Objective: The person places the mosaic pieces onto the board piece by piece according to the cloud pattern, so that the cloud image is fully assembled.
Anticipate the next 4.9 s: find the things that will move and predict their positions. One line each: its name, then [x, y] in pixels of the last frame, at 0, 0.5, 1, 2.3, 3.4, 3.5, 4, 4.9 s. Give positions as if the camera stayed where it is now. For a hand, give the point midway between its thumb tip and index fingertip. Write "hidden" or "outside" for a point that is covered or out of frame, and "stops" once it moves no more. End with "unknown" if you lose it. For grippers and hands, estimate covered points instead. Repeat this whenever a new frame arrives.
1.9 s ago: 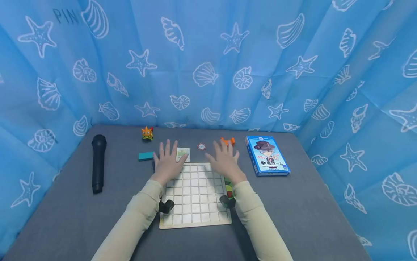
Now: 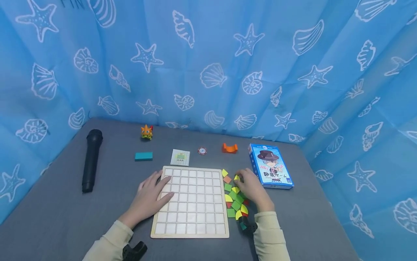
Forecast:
yellow quarter-circle mosaic piece: [237, 178] [209, 174] [187, 180] stops
right hand: [238, 178] [210, 175] [188, 181] [189, 181] [197, 177] [201, 176] [230, 178] [232, 178]

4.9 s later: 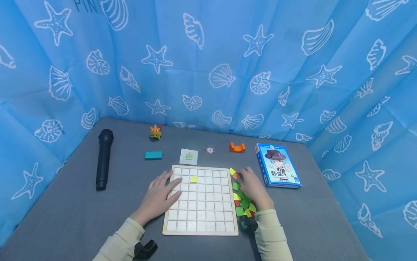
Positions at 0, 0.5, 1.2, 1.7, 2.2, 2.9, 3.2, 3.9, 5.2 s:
orange square mosaic piece: [236, 176] [240, 175] [209, 175] [201, 179] stops
right hand: [240, 177] [242, 177] [213, 178] [206, 180] [203, 179] [203, 178] [203, 179] [233, 169] [242, 175]

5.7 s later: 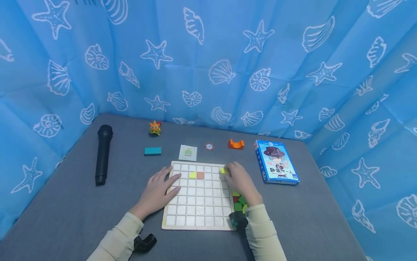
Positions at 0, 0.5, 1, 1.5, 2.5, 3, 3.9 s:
yellow quarter-circle mosaic piece: [223, 170] [210, 175] stops
right hand: [228, 172] [215, 176] [214, 176] [213, 176] [229, 169] [249, 182] [250, 191]

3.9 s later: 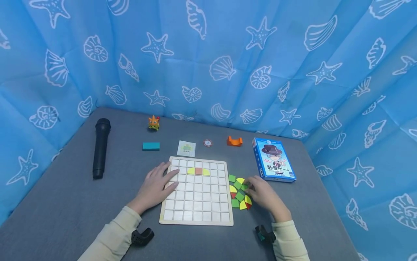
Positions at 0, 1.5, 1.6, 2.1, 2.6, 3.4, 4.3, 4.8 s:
yellow quarter-circle mosaic piece: [240, 181] [238, 176] [235, 175] [219, 177] [216, 180] stops
right hand: [248, 188] [241, 178] [238, 176] [222, 177] [219, 179] [217, 181] [244, 196] [248, 200]

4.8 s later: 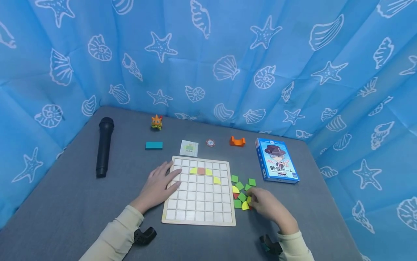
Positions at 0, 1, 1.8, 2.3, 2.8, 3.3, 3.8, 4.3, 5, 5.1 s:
yellow quarter-circle mosaic piece: [249, 200] [255, 206] [252, 200] [228, 190] [220, 188] stops
right hand: [251, 201] [259, 208] [252, 203] [230, 193] [222, 190] [223, 188] [223, 188] [226, 188] [256, 183] [257, 183]

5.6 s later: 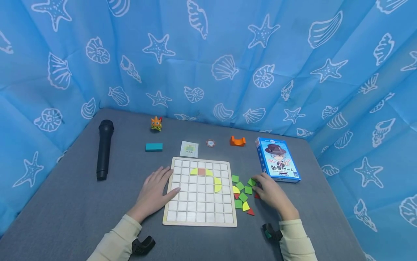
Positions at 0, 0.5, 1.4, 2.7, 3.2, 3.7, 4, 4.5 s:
green square mosaic piece: [251, 182] [248, 178] [215, 179] [209, 180] stops
right hand: [256, 184] [252, 179] [221, 181] [214, 181] [234, 173] [239, 178] [239, 178] [238, 174]

